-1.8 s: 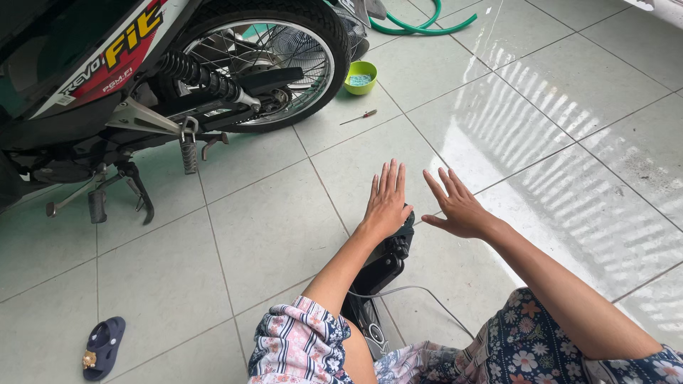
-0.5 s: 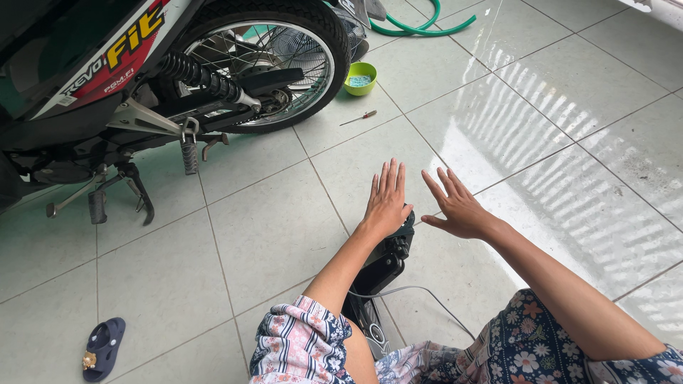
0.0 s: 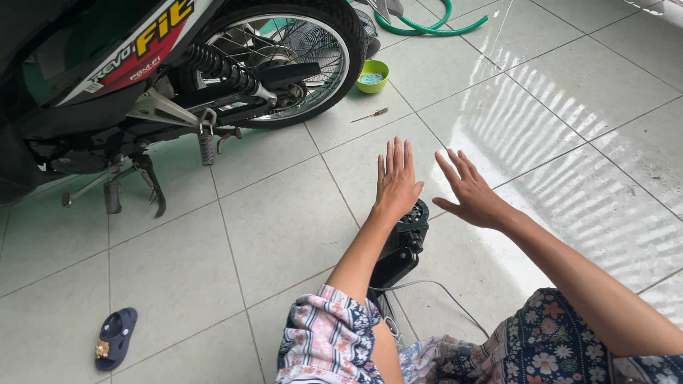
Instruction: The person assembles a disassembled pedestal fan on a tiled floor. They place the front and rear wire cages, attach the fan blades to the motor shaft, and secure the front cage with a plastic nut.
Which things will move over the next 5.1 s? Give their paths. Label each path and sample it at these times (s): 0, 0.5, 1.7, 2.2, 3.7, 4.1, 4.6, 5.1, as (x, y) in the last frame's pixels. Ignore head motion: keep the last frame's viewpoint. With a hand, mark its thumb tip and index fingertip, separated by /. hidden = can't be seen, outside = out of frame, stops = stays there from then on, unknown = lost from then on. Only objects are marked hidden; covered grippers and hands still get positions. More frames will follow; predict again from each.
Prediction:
green plastic bowl with sponge: (371, 76) (371, 76) (371, 76) (371, 76) (394, 76) (464, 68) stops
left hand: (421, 184)/(405, 141) (403, 173)/(384, 132) (397, 118)/(379, 89) (411, 93)/(400, 67) (403, 101)/(387, 79) (422, 104)/(412, 80) (420, 90)/(406, 71) (414, 82)/(396, 65)
right hand: (433, 203)/(439, 155) (423, 180)/(427, 143) (432, 101)/(421, 76) (429, 92)/(420, 66) (414, 74)/(412, 71) (476, 71)/(478, 67) (434, 73)/(433, 58) (407, 70)/(406, 58)

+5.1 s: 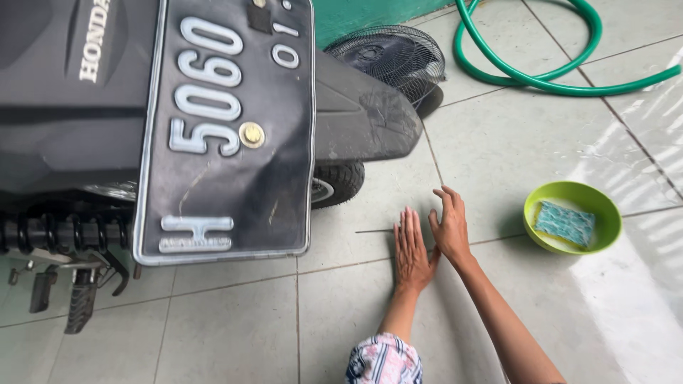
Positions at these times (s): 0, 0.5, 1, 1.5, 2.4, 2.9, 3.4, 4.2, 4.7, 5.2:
rear wire fan cage with open hub: (384, 58) (384, 58) (384, 58) (381, 52) (391, 55) (393, 45) (402, 16) (618, 105) (541, 302) (348, 367)
left hand: (440, 243)/(412, 212) (419, 227)/(399, 205) (426, 235)/(406, 220) (428, 235)/(410, 222) (428, 230)/(406, 213) (429, 228)/(407, 210) (429, 228)/(406, 211) (444, 222)/(441, 197) (410, 283)/(393, 254) (267, 371)/(243, 352)
right hand: (435, 213)/(437, 192) (411, 156)/(418, 136) (404, 123)/(405, 120) (410, 113)/(402, 128) (420, 104)/(422, 113) (407, 90)/(409, 83) (420, 93)/(423, 77) (653, 292)/(660, 272) outside/(652, 362) outside

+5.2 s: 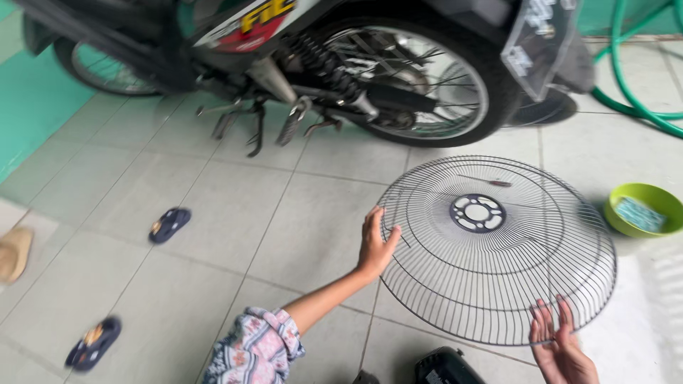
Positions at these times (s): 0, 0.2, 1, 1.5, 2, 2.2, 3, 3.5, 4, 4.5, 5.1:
rear wire fan cage with open hub: (483, 226) (426, 222) (262, 233) (252, 268) (235, 258) stops
left hand: (397, 229)/(382, 211) (338, 238)/(325, 223) (181, 294)/(164, 283) (178, 315)/(157, 302) (230, 274)/(201, 267) (265, 254)/(242, 238) (488, 212)/(479, 174) (522, 228)/(516, 189) (517, 235)/(534, 182) (519, 242)/(529, 190) (519, 238)/(530, 189)
right hand: (564, 322)/(557, 296) (504, 299)/(496, 275) (317, 275)/(315, 274) (294, 276)/(298, 279) (285, 275)/(294, 260) (298, 260)/(297, 248) (538, 210)/(536, 204) (579, 193)/(576, 188) (560, 171)/(555, 168) (532, 135)/(525, 135) (527, 108)/(519, 106)

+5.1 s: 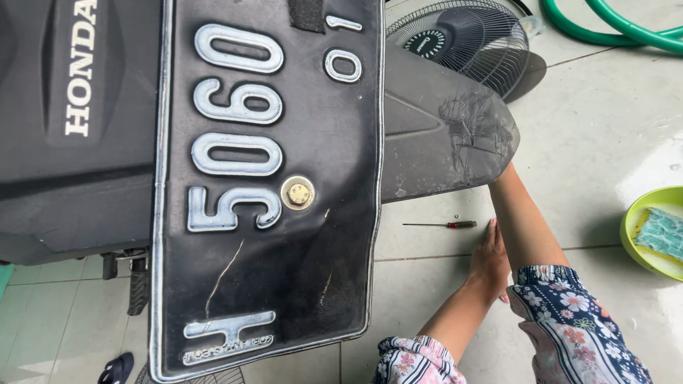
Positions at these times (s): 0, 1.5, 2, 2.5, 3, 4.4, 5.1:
front wire fan cage with logo badge: (440, 47) (676, 61) (673, 247) outside outside outside outside
left hand: (506, 301)/(508, 225) (495, 288)/(487, 233) (474, 369)/(429, 311) outside outside outside outside
right hand: (477, 102)/(466, 97) outside outside outside outside outside outside

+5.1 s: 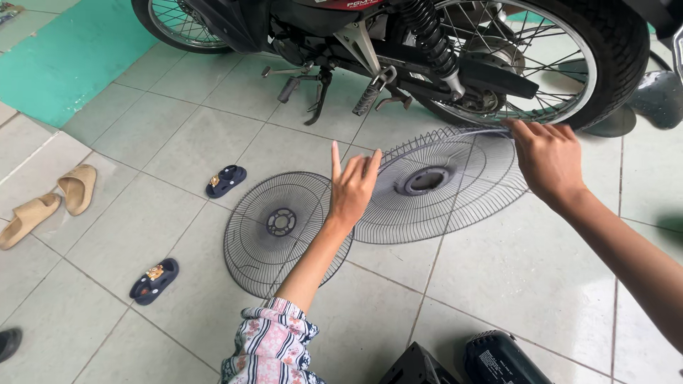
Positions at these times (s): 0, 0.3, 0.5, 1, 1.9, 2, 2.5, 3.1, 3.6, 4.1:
rear wire fan cage with open hub: (283, 226) (283, 226) (283, 226) (283, 226) (283, 226) (283, 226) (283, 226) (283, 226) (283, 226) (303, 238)
front wire fan cage with logo badge: (429, 182) (428, 188) (426, 196) (406, 180) (326, 156) (333, 163) (353, 171) (339, 167) (344, 164) (348, 160)
left hand: (374, 167)/(377, 150) (366, 170)/(372, 152) (364, 171)/(368, 155) (321, 164)/(324, 149) (246, 187)/(242, 159) (257, 192)/(255, 164) (292, 201)/(286, 203) (296, 205)/(289, 210) (332, 228)/(308, 206) (355, 255)/(346, 227)
right hand: (512, 131)/(509, 123) (504, 147)/(504, 127) (513, 165)/(514, 140) (496, 153)/(491, 148) (398, 143)/(377, 128) (400, 149)/(378, 133) (410, 193)/(396, 174) (381, 207)/(372, 179) (378, 225)/(379, 216) (364, 221)/(362, 217)

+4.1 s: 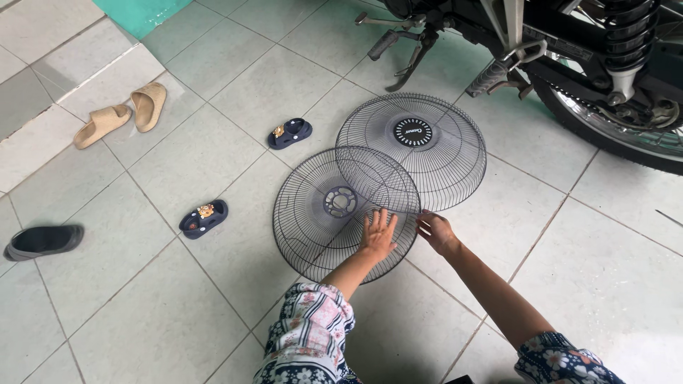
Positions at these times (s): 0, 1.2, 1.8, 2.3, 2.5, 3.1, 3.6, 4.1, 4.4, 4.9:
rear wire fan cage with open hub: (343, 207) (292, 214) (276, 186) stops
left hand: (397, 245)/(396, 212) (343, 249)/(336, 219) (414, 221)/(410, 198) (553, 249)/(560, 216) (621, 263)/(637, 236) (680, 281)/(675, 245) (682, 279)/(666, 238) (667, 280)/(647, 238) (670, 280)/(652, 237) (681, 273)/(671, 233)
right hand: (419, 212)/(416, 207) (464, 194)/(460, 193) (488, 195)/(476, 190) (673, 219)/(659, 214) outside outside outside outside outside outside

